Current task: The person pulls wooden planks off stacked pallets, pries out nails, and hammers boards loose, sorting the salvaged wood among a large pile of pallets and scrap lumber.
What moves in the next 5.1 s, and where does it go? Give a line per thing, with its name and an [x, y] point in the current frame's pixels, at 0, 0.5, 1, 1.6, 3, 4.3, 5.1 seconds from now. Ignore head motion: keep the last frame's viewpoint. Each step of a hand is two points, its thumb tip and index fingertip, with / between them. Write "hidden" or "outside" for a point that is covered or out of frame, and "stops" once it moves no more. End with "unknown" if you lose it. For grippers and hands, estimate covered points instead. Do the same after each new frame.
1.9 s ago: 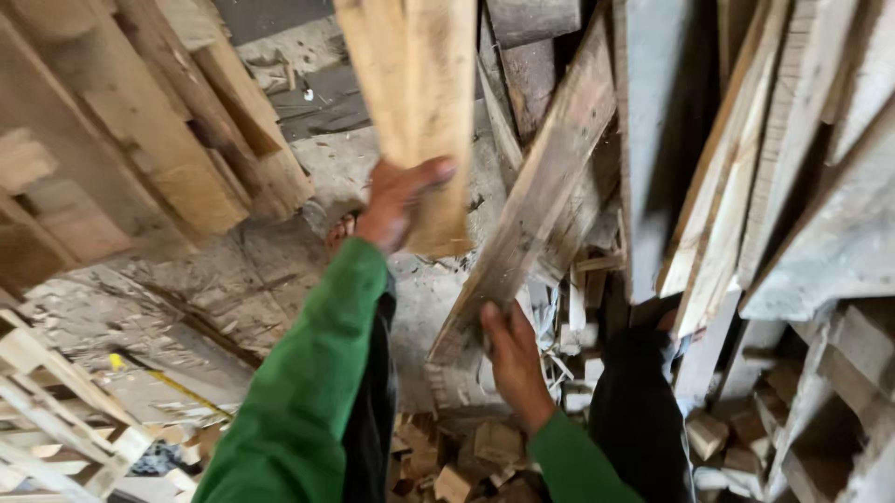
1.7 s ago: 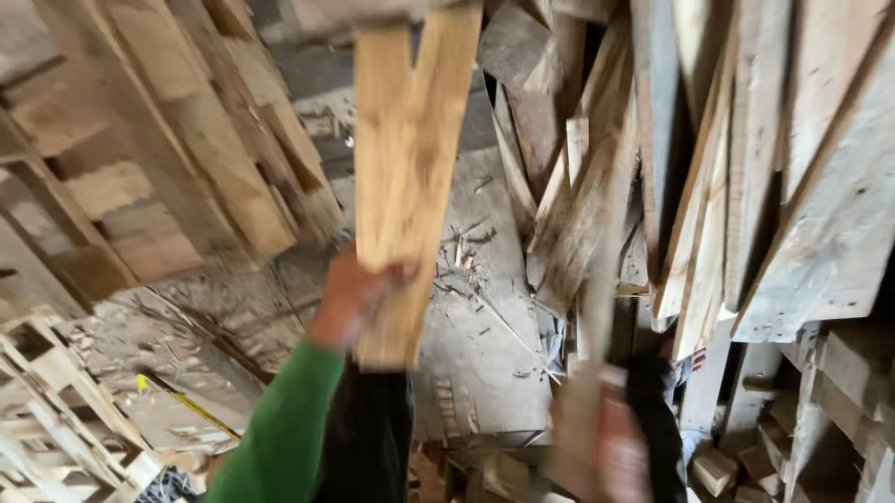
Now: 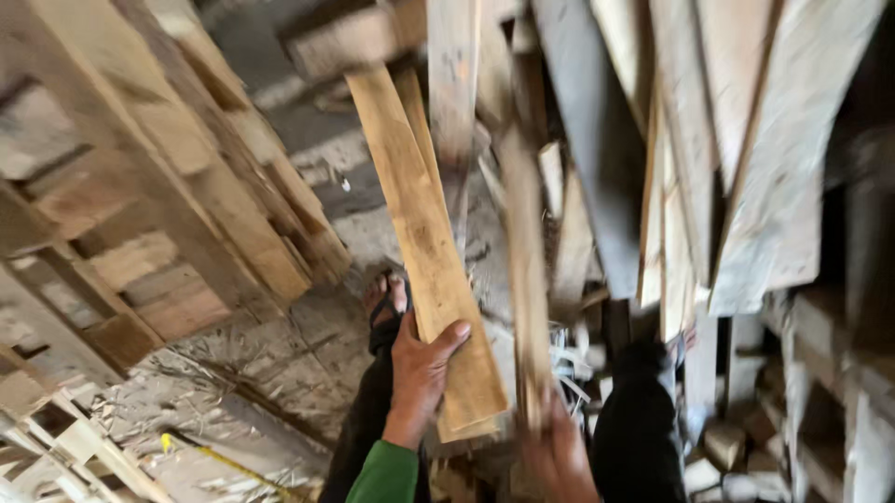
golden-brown wooden plank: [425, 245] [408, 314] [410, 259] [441, 228] [417, 236] [462, 217] [451, 226]
brown knotted wooden plank: [422, 147] [431, 182] [411, 171] [441, 129] [435, 156] [480, 129] [477, 163]
light cream wooden plank: [526, 265] [542, 443] [492, 185] [497, 160] stops
tan plank with bark edge: hidden hidden [550, 219] [532, 206] [540, 227] [769, 209] [569, 215]
left hand: [464, 320]/[442, 296] [436, 439]/[423, 385] [464, 379]/[443, 334] [481, 336]/[462, 299] [462, 349]/[422, 296] [498, 307]/[463, 262] [487, 328]/[457, 284]
right hand: [542, 378]/[521, 375] [541, 396]/[516, 372] [528, 307]/[535, 294] [525, 285]/[513, 284] [522, 368]/[571, 310] [818, 422]/[743, 357] [619, 335]/[639, 313]

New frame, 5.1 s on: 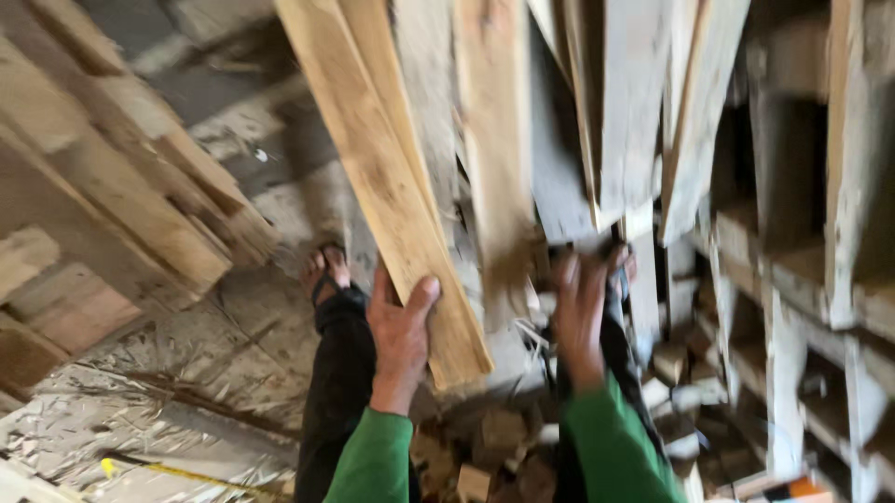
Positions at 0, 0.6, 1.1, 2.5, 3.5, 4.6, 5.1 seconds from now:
golden-brown wooden plank: [378, 175] [377, 165] [355, 221] outside outside outside outside
brown knotted wooden plank: [397, 105] [387, 79] [384, 204] outside hidden hidden hidden
long pale wooden plank: hidden [597, 75] [519, 215] outside outside hidden outside
tan plank with bark edge: [496, 147] [457, 78] [457, 78] hidden hidden hidden hidden
left hand: [429, 279]/[396, 241] [423, 266]/[400, 234] [386, 315]/[415, 282] outside outside outside outside
right hand: [562, 272]/[579, 248] [547, 226]/[587, 203] [557, 422]/[547, 352] outside outside unknown

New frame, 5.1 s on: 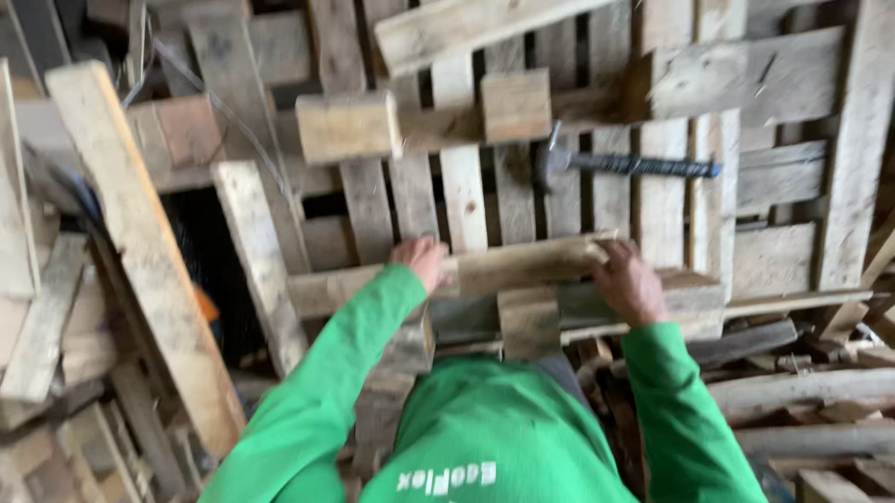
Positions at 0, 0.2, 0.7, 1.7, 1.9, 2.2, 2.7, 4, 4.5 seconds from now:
long pale wooden plank: [503, 17] [503, 17] outside [533, 109] [542, 102] [531, 106] [489, 28] [519, 119] [517, 110]
left hand: [454, 277]/[445, 252] [470, 250]/[460, 218] [484, 64]/outside [392, 169]/[370, 78] [400, 163]/[374, 72] [549, 165]/[543, 54] outside [520, 163]/[524, 87] [520, 157]/[521, 76]
right hand: [598, 263]/[600, 241] [601, 244]/[609, 220] outside [734, 94]/[724, 84] [734, 80]/[721, 87] [746, 67]/[733, 75] [636, 119]/[608, 128] [722, 128]/[719, 118] [720, 112]/[715, 103]

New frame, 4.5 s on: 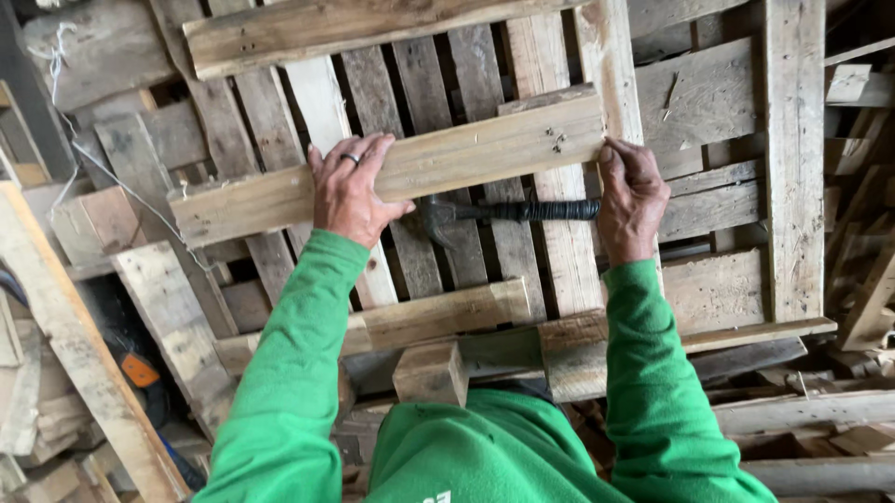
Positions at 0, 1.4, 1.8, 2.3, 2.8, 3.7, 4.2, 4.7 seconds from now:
long pale wooden plank: [392, 169] [240, 190] stops
orange-edged speckled plank: [77, 342] [68, 342] [56, 321] [61, 331] [59, 361] [138, 274] [190, 403] [344, 408]
left hand: [413, 211]/[390, 135] [122, 355]/[44, 362] [127, 360]/[33, 366] [122, 359]/[43, 374] [76, 341]/[89, 329] [65, 336]/[67, 323] outside [85, 360]/[80, 350]
right hand: [605, 149]/[604, 137] [140, 335]/[127, 331] [151, 305]/[106, 261] [157, 288]/[151, 274] [122, 304]/[116, 299] outside outside/[48, 472] [92, 292]/[84, 282]

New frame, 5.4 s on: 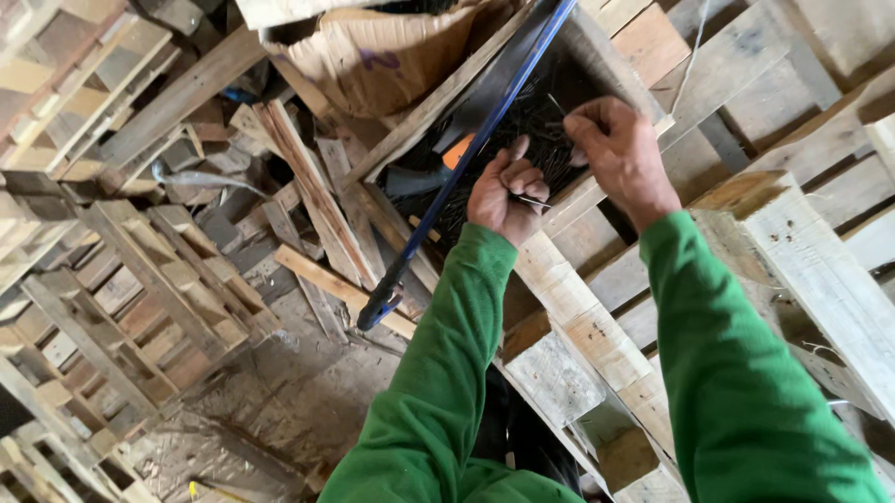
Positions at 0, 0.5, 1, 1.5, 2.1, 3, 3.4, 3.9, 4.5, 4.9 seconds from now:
handful of nails: [526, 193] [554, 173] [714, 297] [711, 501] outside outside outside outside outside outside
claw hammer: [813, 446] [813, 446] [813, 446] [813, 446] [795, 486] outside outside outside outside outside
left hand: [505, 129]/[525, 120] [499, 103]/[531, 116] [702, 232]/[728, 266] [753, 469]/[757, 480] outside outside outside outside outside outside
right hand: [562, 117]/[564, 116] [570, 184]/[571, 184] [737, 316]/[730, 310] outside outside outside outside outside outside outside

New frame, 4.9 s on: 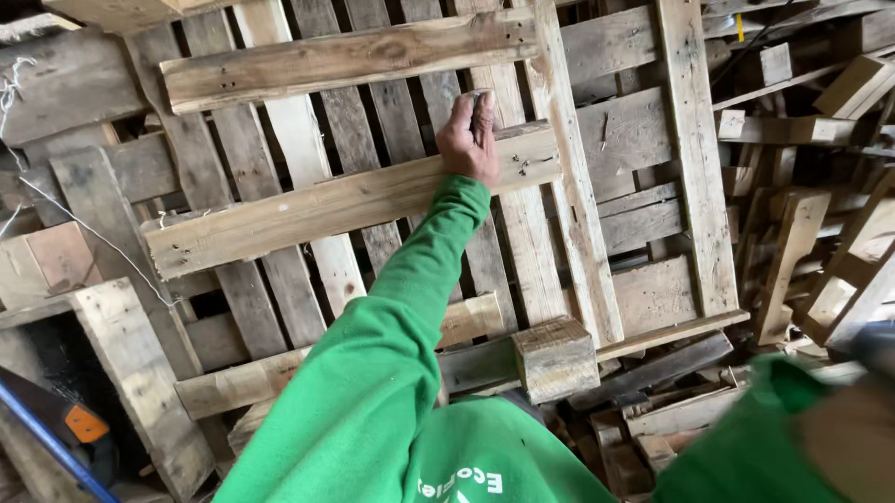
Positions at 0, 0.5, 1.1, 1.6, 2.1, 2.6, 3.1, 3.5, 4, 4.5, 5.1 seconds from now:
handful of nails: [475, 119] [467, 109] [469, 105] [454, 132] [473, 145] [483, 144] [415, 116] [412, 117] [404, 126] [395, 136] [239, 283]
claw hammer: [694, 280] [736, 292] [804, 312] [611, 216] [579, 233] [551, 215] [563, 210] [692, 232] [740, 244] [551, 207] [362, 245]
left hand: [487, 99]/[489, 98] [480, 88]/[471, 84] [485, 91]/[478, 94] [445, 101]/[448, 103] [500, 135]/[495, 126] [507, 143]/[503, 132] [420, 90]/[416, 80] [416, 88]/[404, 77] [419, 81]/[417, 68] [374, 109]/[380, 100] [212, 262]/[217, 253]
right hand: [879, 410]/[796, 386] outside/[822, 336] [700, 292]/[666, 275] [581, 274]/[571, 278] [564, 279]/[560, 284] [561, 268]/[555, 284] [578, 253]/[581, 273] [614, 248]/[601, 266] [633, 242]/[614, 253] [537, 262]/[530, 290] [357, 294]/[378, 301]

